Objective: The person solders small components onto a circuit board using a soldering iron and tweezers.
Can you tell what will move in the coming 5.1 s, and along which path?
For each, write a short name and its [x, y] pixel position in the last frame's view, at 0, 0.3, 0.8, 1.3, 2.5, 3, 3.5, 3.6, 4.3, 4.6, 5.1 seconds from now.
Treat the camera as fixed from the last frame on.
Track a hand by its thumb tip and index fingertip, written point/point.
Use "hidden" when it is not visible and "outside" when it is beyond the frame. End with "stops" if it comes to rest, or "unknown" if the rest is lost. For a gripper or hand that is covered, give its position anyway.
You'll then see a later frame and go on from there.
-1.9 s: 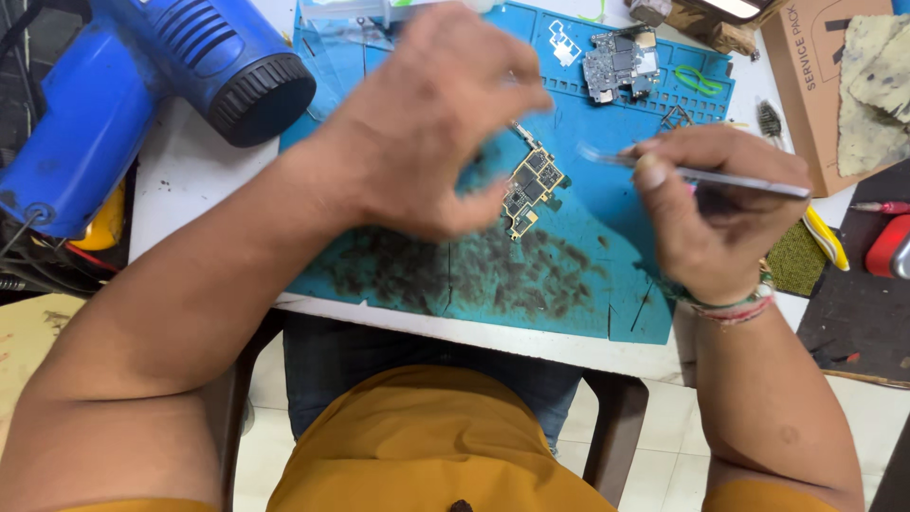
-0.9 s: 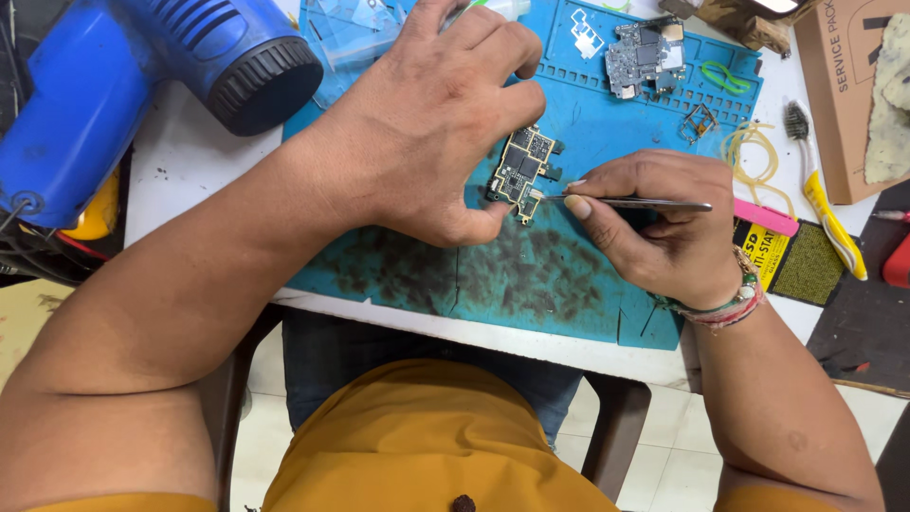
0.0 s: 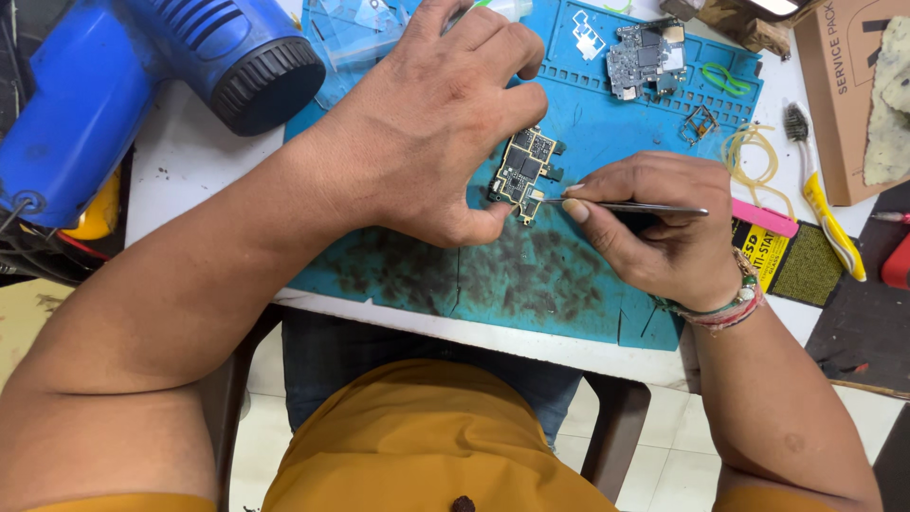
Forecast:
gold-edged phone circuit board: [522, 169] [521, 169] [522, 169] [521, 169] [521, 172] [526, 182] [524, 186] [525, 187] [522, 180] [517, 174] [517, 174]
perforated metal tweezers: [628, 208] [630, 205] [630, 208] [627, 206] [690, 182] [605, 55] stops
green soldering iron: hidden hidden hidden hidden hidden hidden hidden hidden [723, 248] [670, 229] [660, 241]
right hand: [576, 205]/[580, 196] [574, 197]/[582, 192] [576, 203]/[584, 197] [577, 202]/[579, 190] [623, 154]/[636, 130] unknown

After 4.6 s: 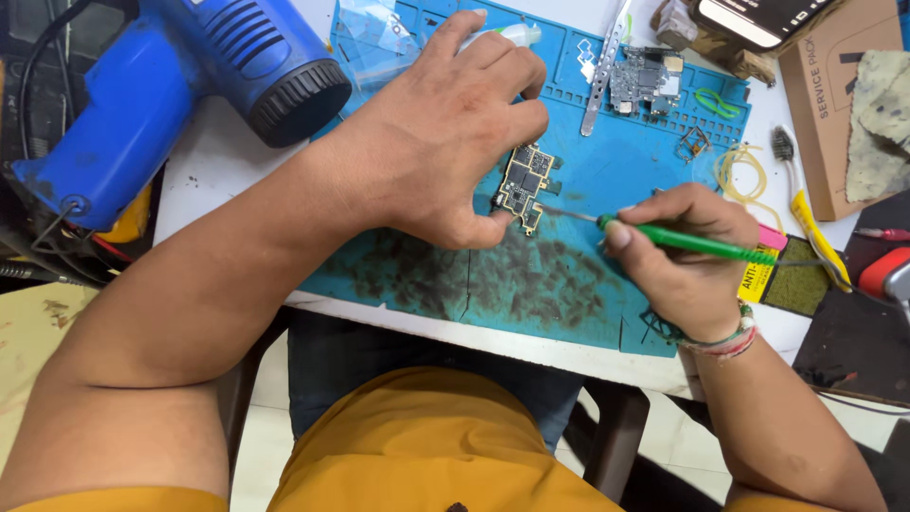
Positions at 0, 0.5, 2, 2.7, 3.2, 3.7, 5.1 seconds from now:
green soldering iron: [665, 236] [657, 247] [653, 253] [653, 254] [652, 249] stops
right hand: [616, 225]/[630, 220] [606, 236]/[620, 229] [604, 240]/[617, 233] [602, 241]/[615, 234] [603, 236]/[618, 229] [601, 240]/[614, 233] [606, 232]/[617, 225]

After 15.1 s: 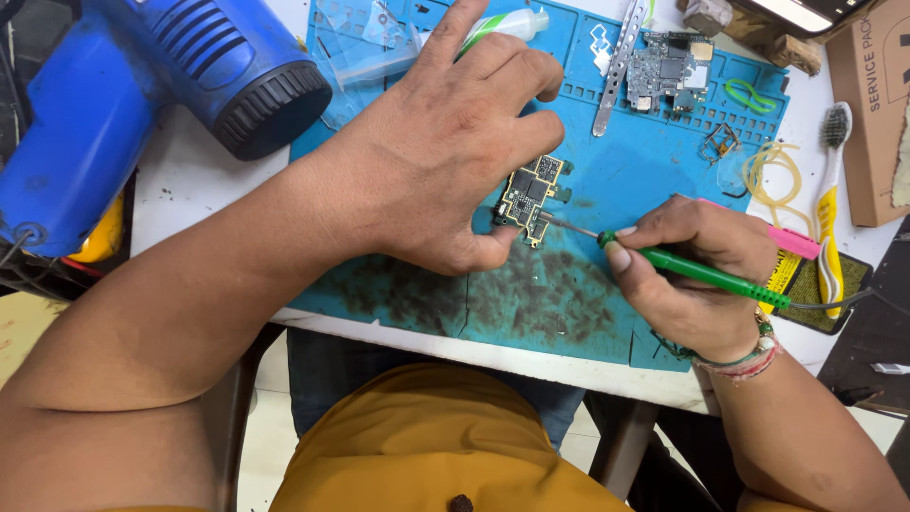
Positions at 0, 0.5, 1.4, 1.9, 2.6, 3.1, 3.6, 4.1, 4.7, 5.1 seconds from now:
green soldering iron: [673, 263] [675, 264] [677, 265] [678, 261] [678, 259] [674, 267] [674, 265] [674, 264] [678, 260] [733, 238]
right hand: [620, 248]/[634, 242] [619, 248]/[635, 243] [622, 248]/[638, 241] [623, 246]/[639, 237] [622, 244]/[638, 237] [621, 251]/[632, 247] [619, 248]/[633, 245] [619, 249]/[632, 242] [626, 244]/[642, 237] [689, 207]/[707, 197]

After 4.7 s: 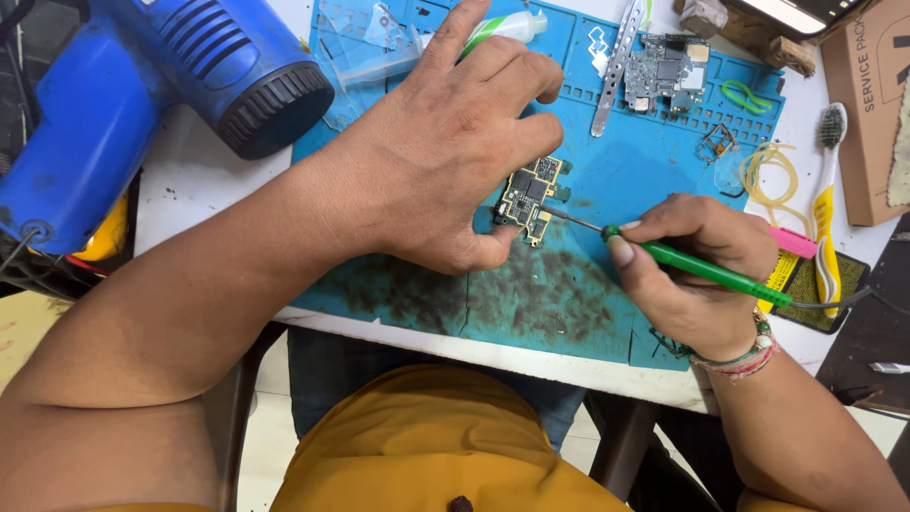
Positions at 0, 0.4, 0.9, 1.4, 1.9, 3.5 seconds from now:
green soldering iron: [674, 257] [727, 236] [671, 270] [661, 275] stops
right hand: [622, 243]/[638, 236] [683, 205]/[701, 195] [624, 254]/[642, 245] [617, 260]/[630, 252] stops

